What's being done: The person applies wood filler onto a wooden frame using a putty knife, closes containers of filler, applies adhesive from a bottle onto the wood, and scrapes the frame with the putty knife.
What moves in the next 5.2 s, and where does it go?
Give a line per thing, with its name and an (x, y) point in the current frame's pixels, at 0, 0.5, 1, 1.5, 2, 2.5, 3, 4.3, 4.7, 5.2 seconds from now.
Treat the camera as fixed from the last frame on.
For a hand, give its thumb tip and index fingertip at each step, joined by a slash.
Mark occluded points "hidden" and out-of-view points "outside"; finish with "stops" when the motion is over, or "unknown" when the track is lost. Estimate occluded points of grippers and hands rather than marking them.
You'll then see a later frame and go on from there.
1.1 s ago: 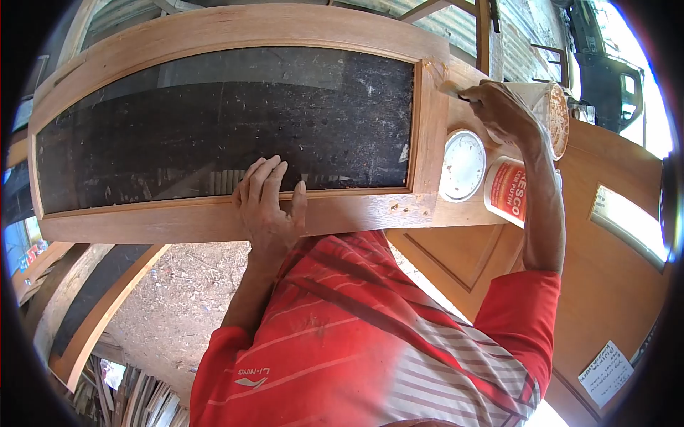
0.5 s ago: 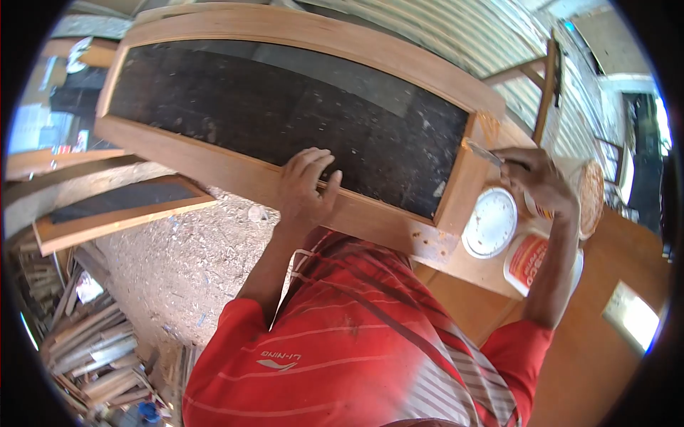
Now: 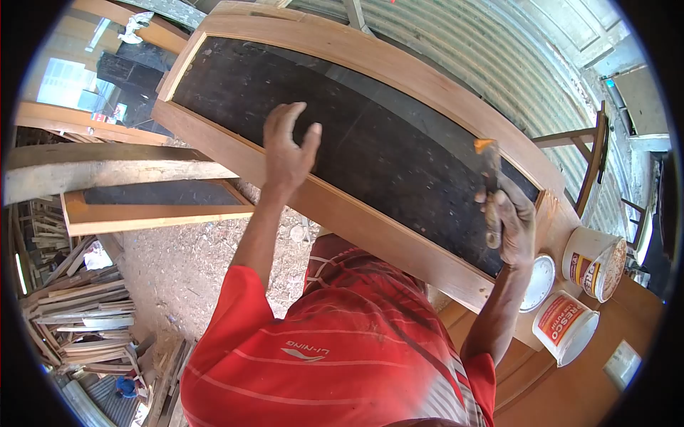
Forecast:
putty knife: (491, 190) (323, 58) (320, 56) (264, 66) (164, 86) (154, 100) (165, 100) (157, 100) (155, 101) (194, 30)
left hand: (314, 128)/(301, 106) (200, 115)/(185, 107) (199, 114)/(185, 105) (196, 116)/(183, 109) (175, 119)/(160, 118) (176, 121)/(170, 117) (175, 122)/(167, 115) (176, 123)/(172, 115) (175, 122)/(171, 116) (167, 119)/(169, 114)
right hand: (498, 191)/(486, 174) (317, 58)/(325, 59) (317, 58)/(324, 65) (259, 70)/(264, 65) (168, 85)/(164, 82) (160, 95)/(152, 99) (170, 97)/(164, 97) (161, 99)/(156, 96) (158, 100)/(152, 99) (194, 30)/(197, 31)

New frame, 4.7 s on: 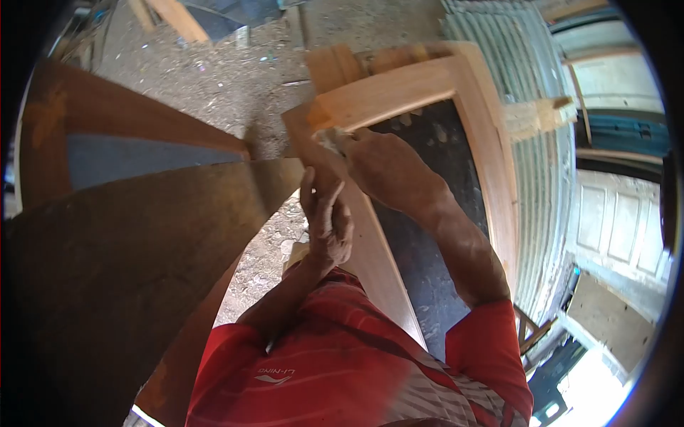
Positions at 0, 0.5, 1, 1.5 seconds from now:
putty knife: (341, 145) (462, 88) (470, 73) (473, 66)
right hand: (351, 153)/(333, 126) (468, 96)/(458, 89) (478, 81)/(466, 67) (481, 70)/(465, 59)

